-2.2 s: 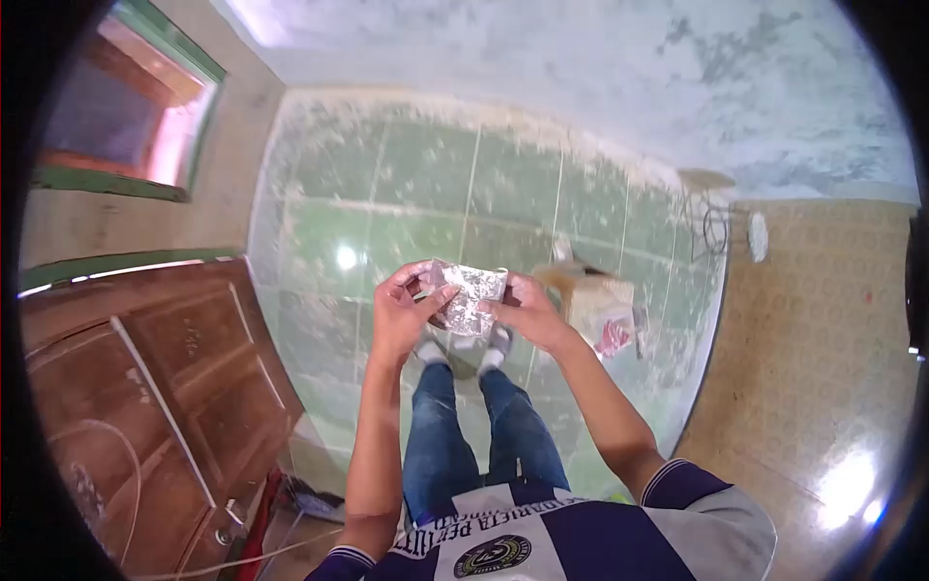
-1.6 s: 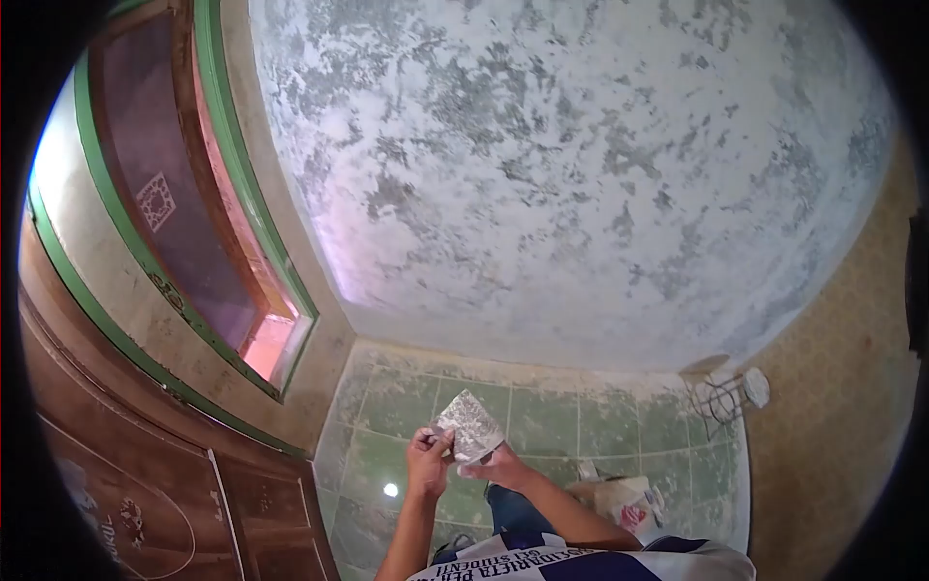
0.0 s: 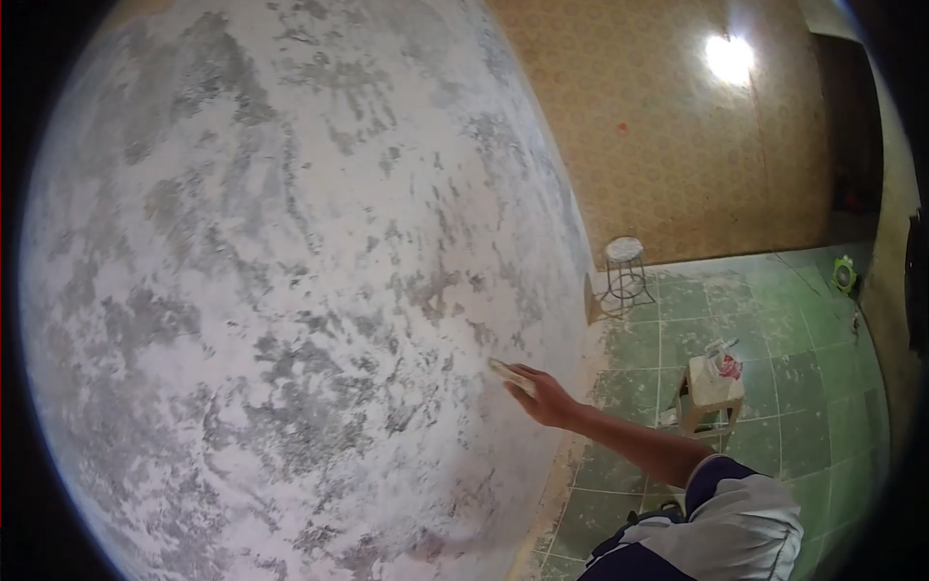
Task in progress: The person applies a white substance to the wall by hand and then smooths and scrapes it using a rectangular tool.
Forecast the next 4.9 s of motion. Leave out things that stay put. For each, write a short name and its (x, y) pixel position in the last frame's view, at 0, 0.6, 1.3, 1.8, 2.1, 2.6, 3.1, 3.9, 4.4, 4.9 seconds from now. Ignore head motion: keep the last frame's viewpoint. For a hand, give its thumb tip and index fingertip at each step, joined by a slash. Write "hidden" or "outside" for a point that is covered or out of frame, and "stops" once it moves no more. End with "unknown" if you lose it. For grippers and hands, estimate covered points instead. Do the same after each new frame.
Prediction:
folded dusty sandpaper sheet: hidden (707, 315) (684, 239) (683, 198) (654, 170) (625, 137) (572, 106) (497, 18) (485, 10) (479, 1)

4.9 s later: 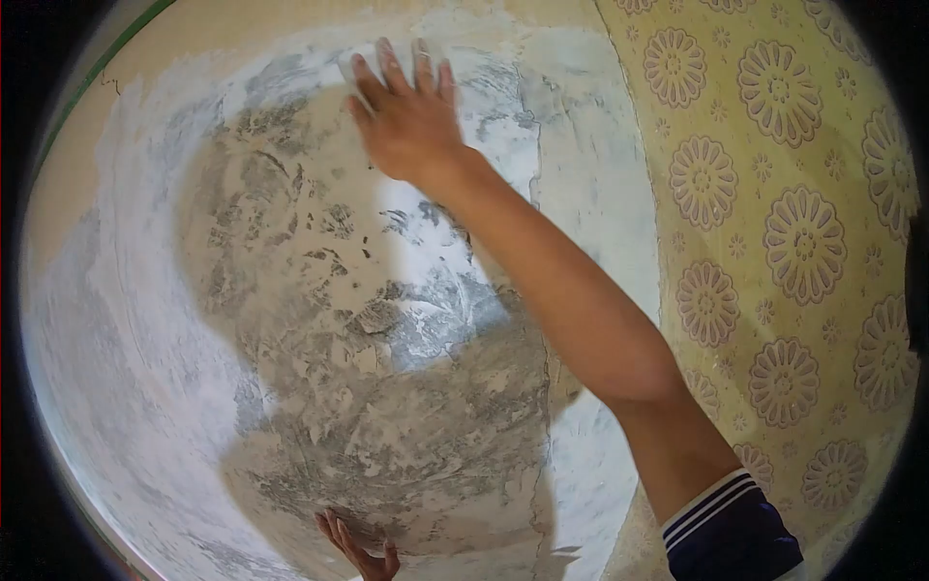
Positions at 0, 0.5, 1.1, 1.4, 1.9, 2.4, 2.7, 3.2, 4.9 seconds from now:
folded dusty sandpaper sheet: (396, 76) (385, 82) (463, 116) (426, 115) (440, 137) (457, 97) (382, 142) (385, 116) (278, 91)
left hand: (394, 540)/(339, 521) (362, 551)/(304, 526) (329, 555)/(283, 530) unknown
right hand: (355, 113)/(358, 65) (342, 110)/(351, 63) (414, 133)/(424, 85) (396, 126)/(406, 78) (397, 153)/(402, 100) (414, 125)/(418, 78) (356, 158)/(355, 105) (345, 148)/(345, 97) (246, 130)/(250, 88)

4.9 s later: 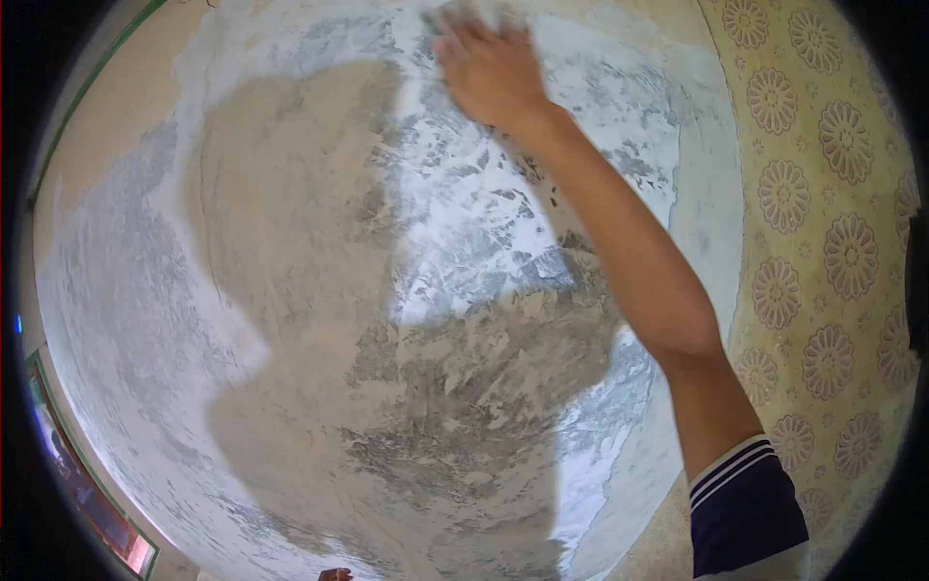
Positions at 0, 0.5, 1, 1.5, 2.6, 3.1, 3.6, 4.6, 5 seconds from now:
folded dusty sandpaper sheet: (476, 29) (510, 51) (545, 77) (588, 145) (627, 123) (605, 185) (601, 201) (613, 170) (619, 183)
left hand: (345, 571)/(349, 571) (358, 580)/(362, 579) (371, 569)/(375, 570) (441, 549)/(450, 552) (454, 549)/(472, 549) (465, 547)/(485, 546) (453, 553)/(468, 545) (449, 557)/(454, 555) (437, 568)/(443, 565)
right hand: (434, 55)/(436, 18) (405, 74)/(405, 34) (489, 117)/(504, 66) (571, 157)/(575, 108) (609, 144)/(615, 102) (588, 195)/(596, 146) (576, 219)/(580, 171) (570, 199)/(577, 150) (579, 212)/(579, 163)

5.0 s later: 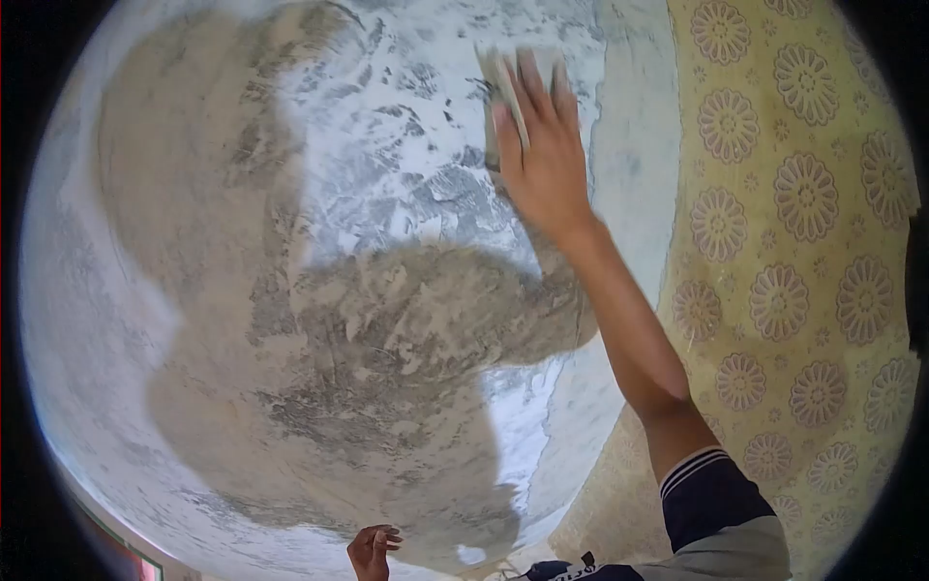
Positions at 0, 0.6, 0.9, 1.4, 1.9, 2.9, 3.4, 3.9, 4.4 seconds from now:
folded dusty sandpaper sheet: (525, 92) (302, 113) (372, 86) (291, 104) (361, 172) (534, 102) (576, 14) (498, 36) (471, 197)
left hand: (385, 529)/(393, 524) (375, 533)/(385, 526) (339, 558)/(349, 555) (348, 553)/(352, 545) (355, 548)/(360, 542) (372, 537)/(377, 529) (359, 544)/(367, 535) (352, 535)/(359, 528) (355, 545)/(363, 538)
right hand: (477, 125)/(477, 71) (297, 182)/(268, 126) (335, 138)/(321, 83) (279, 180)/(244, 137) (357, 230)/(333, 170) (507, 122)/(505, 66) (550, 33)/outside (468, 75)/(472, 24) (445, 250)/(439, 192)

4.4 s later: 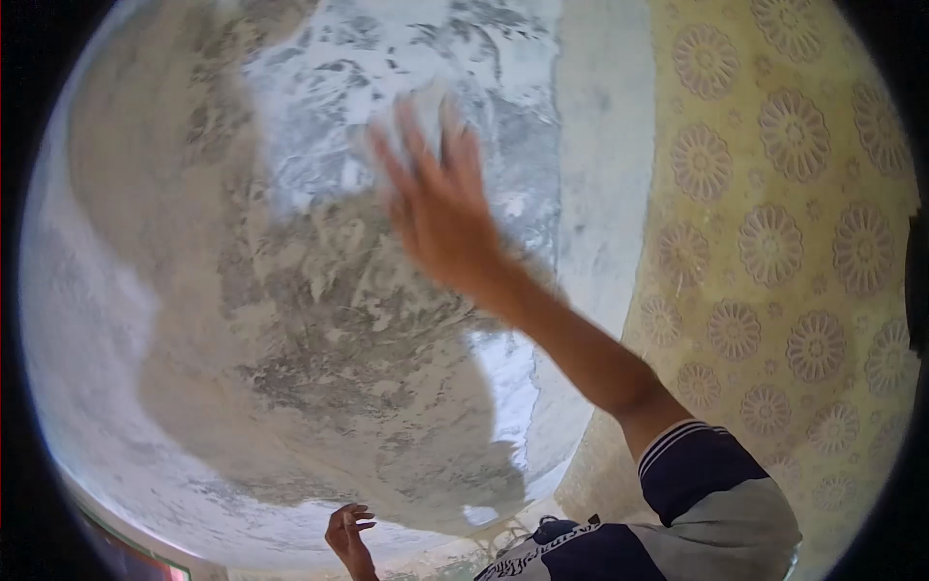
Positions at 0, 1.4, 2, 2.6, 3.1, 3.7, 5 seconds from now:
folded dusty sandpaper sheet: (421, 141) (398, 247) (384, 143) (321, 17) (155, 86) (188, 100) (198, 296)
left hand: (350, 514)/(358, 507) (369, 499)/(373, 493) (332, 522)/(340, 518) (319, 521)/(325, 515) (315, 507)/(323, 503) (320, 531)/(326, 525) (309, 540)/(317, 533)
right hand: (399, 198)/(386, 139) (396, 273)/(366, 228) (368, 184)/(341, 135) (294, 66)/(277, 20) (156, 140)/(135, 109) (178, 155)/(148, 128) (207, 287)/(172, 289)

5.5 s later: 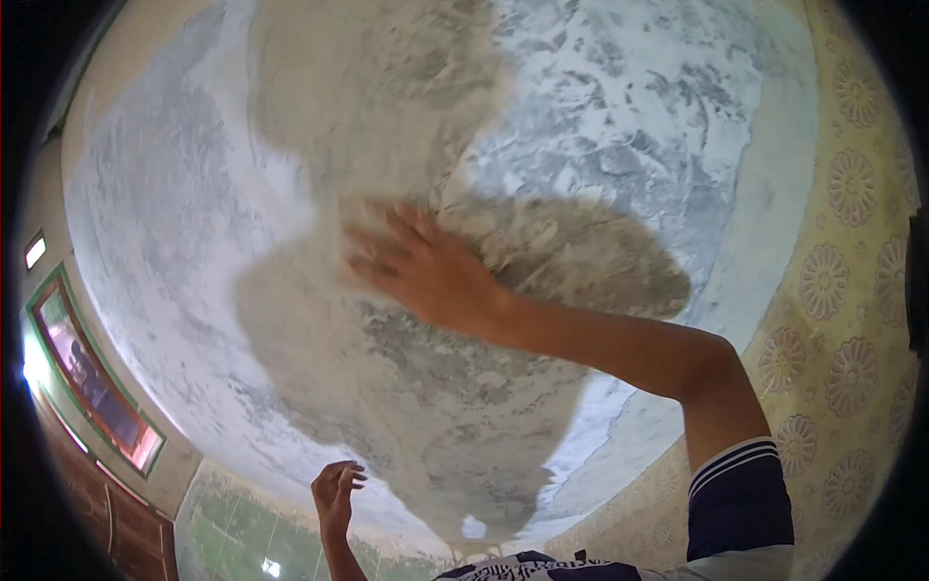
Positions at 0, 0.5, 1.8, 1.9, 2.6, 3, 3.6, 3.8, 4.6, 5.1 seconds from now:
folded dusty sandpaper sheet: (380, 244) (422, 270) (611, 224) (542, 342) (697, 216) (679, 254) (583, 208) (519, 356) (606, 337) (579, 367)
left hand: (346, 468)/(352, 465) (341, 475)/(348, 470) (378, 453)/(386, 451) (379, 454)/(387, 451) (366, 461)/(375, 457) (365, 459)/(375, 455) (367, 472)/(376, 467) (362, 479)/(371, 474) (390, 459)/(398, 456) (387, 465)/(396, 463)
right hand: (389, 258)/(353, 228) (433, 290)/(399, 267) (585, 267)/(574, 228) (544, 345)/(520, 322) (662, 257)/(674, 211) (647, 288)/(658, 242) (558, 261)/(544, 215) (516, 371)/(497, 347) (585, 362)/(588, 328) (567, 382)/(564, 350)

